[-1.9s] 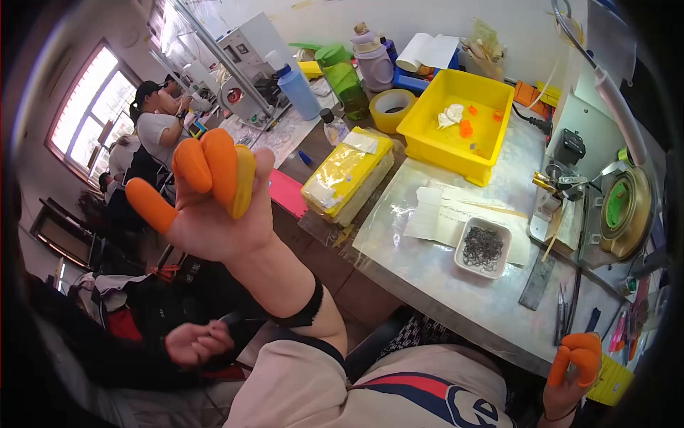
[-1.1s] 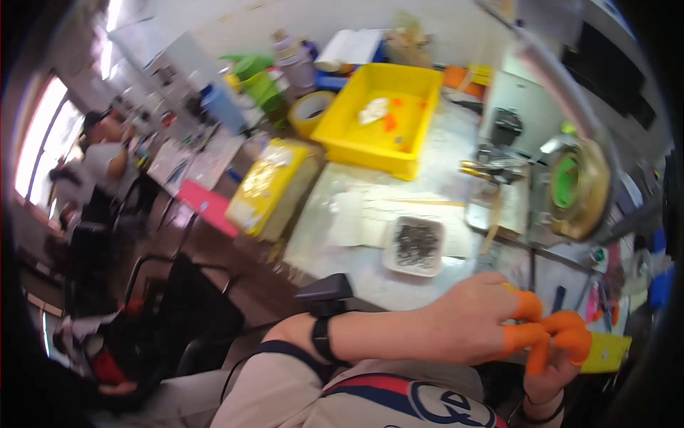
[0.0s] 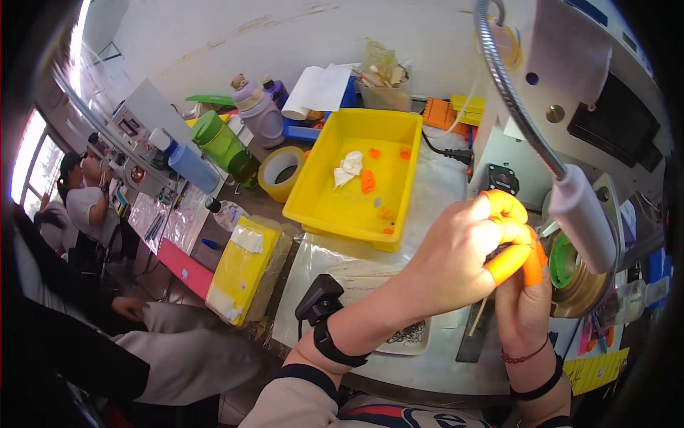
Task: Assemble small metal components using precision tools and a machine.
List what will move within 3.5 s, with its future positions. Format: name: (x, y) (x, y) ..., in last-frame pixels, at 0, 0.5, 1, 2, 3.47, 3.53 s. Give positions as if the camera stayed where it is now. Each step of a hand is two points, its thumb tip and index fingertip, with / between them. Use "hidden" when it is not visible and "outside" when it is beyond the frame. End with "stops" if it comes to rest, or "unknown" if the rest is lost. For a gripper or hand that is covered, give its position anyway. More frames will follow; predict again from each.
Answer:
left hand: (520, 249)/(519, 242) (522, 247)/(523, 236) (433, 180)/(431, 169) (493, 362)/(504, 346) (499, 402)/(521, 400) (505, 398)/(526, 400)
right hand: (533, 248)/(523, 224) (536, 274)/(526, 253) (523, 313)/(519, 306) (505, 352)/(511, 340) (529, 413)/(541, 401) (548, 403)/(562, 388)

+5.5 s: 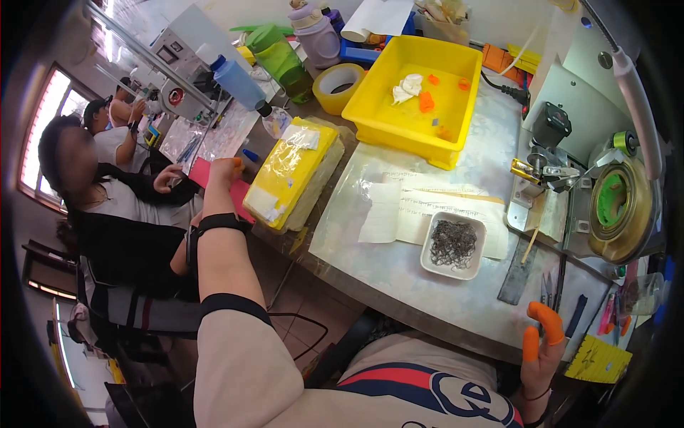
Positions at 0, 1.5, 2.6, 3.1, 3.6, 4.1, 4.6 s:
left hand: (237, 159)/(239, 158) (546, 372)/(576, 365) (571, 167)/(579, 152) (588, 277)/(588, 267) (568, 185)/(571, 168) (552, 182)/(562, 170) (525, 173)/(533, 166)
right hand: (528, 332)/(535, 312) (555, 367)/(575, 375) (593, 227)/(590, 199) (547, 321)/(547, 302) (574, 203)/(574, 187) (576, 194)/(575, 187) (574, 192)/(575, 189)

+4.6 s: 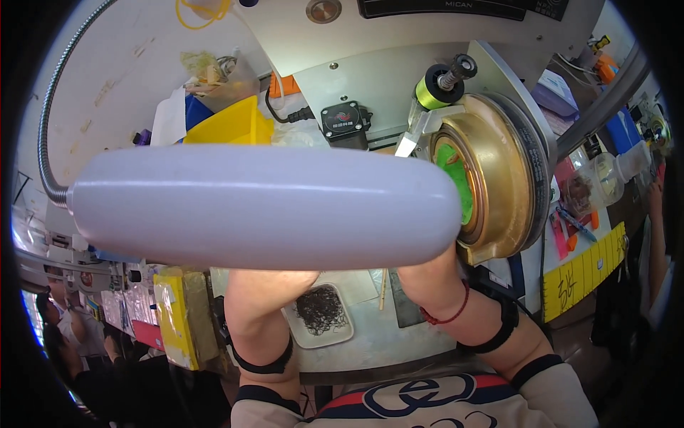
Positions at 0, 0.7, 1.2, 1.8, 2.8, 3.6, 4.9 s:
left hand: (321, 225)/(330, 207) (333, 229)/(345, 221) (339, 212)/(351, 199) (342, 211)/(354, 203) (389, 214)/(386, 194) (339, 244)/(320, 249) (294, 282)/(296, 276)
right hand: (384, 214)/(386, 206) (385, 215)/(385, 205) (377, 209)/(376, 198) (385, 205)/(380, 193) (348, 225)/(354, 183) (462, 343)/(456, 335) (527, 336)/(542, 329)

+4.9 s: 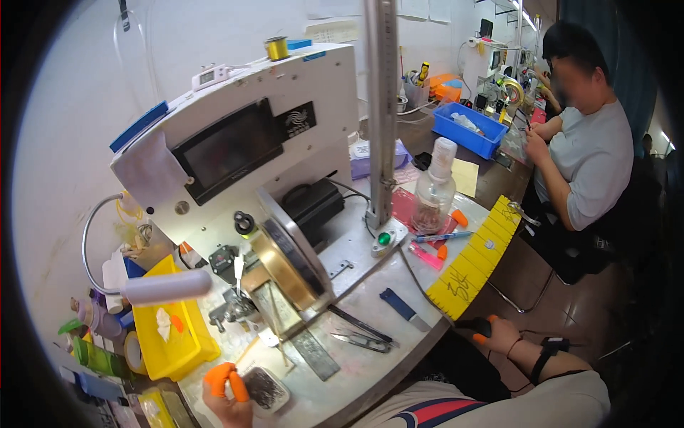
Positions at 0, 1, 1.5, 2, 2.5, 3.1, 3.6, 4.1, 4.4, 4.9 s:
left hand: (232, 376)/(231, 371) (265, 422)/(242, 409) unknown
right hand: (477, 338)/(491, 323) (460, 347)/(472, 336) (461, 344)/(474, 336) (464, 339)/(473, 328) (494, 289)/(498, 281) (486, 284)/(486, 280) (487, 281)/(479, 281) (485, 286)/(485, 280) (485, 287)/(485, 281) (483, 293)/(484, 287)

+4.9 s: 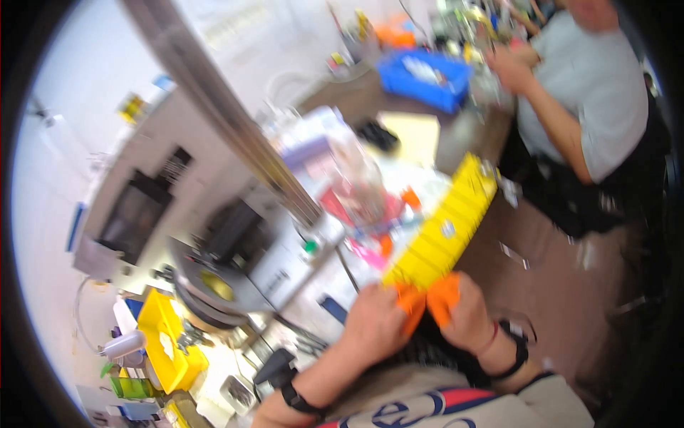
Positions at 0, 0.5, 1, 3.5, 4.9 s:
left hand: (413, 312)/(418, 299) (267, 401)/(240, 389) (221, 393)/(224, 393) (211, 319)/(211, 302) (184, 361)/(175, 350)
right hand: (431, 305)/(431, 299) (254, 252)/(245, 240) unknown

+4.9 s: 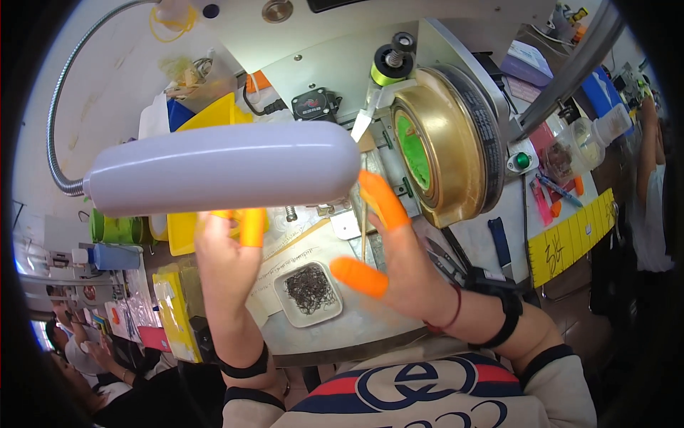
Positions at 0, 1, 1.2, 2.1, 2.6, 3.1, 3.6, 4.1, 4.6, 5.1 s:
long wooden cotton swab: (363, 227) (363, 227) (363, 227) (363, 227) (363, 227) (391, 231) (393, 247) (375, 236) (364, 229) (364, 229)
left hand: (256, 211)/(250, 188) (332, 189)/(339, 163) (360, 315)/(372, 302) (324, 148)/(326, 135) (409, 352)/(424, 343) (396, 333)/(403, 320) (396, 312)/(394, 311) (388, 315)/(392, 313) (393, 329)/(391, 320) (198, 181)/(208, 169)
right hand: (340, 258)/(360, 185) (368, 212)/(363, 186) (380, 219)/(355, 200) (351, 184)/(348, 159) (365, 279)/(355, 259) (413, 306)/(410, 288) (441, 357)/(435, 351) (396, 277)/(379, 253) (452, 296)/(452, 274) (459, 290)/(462, 270)

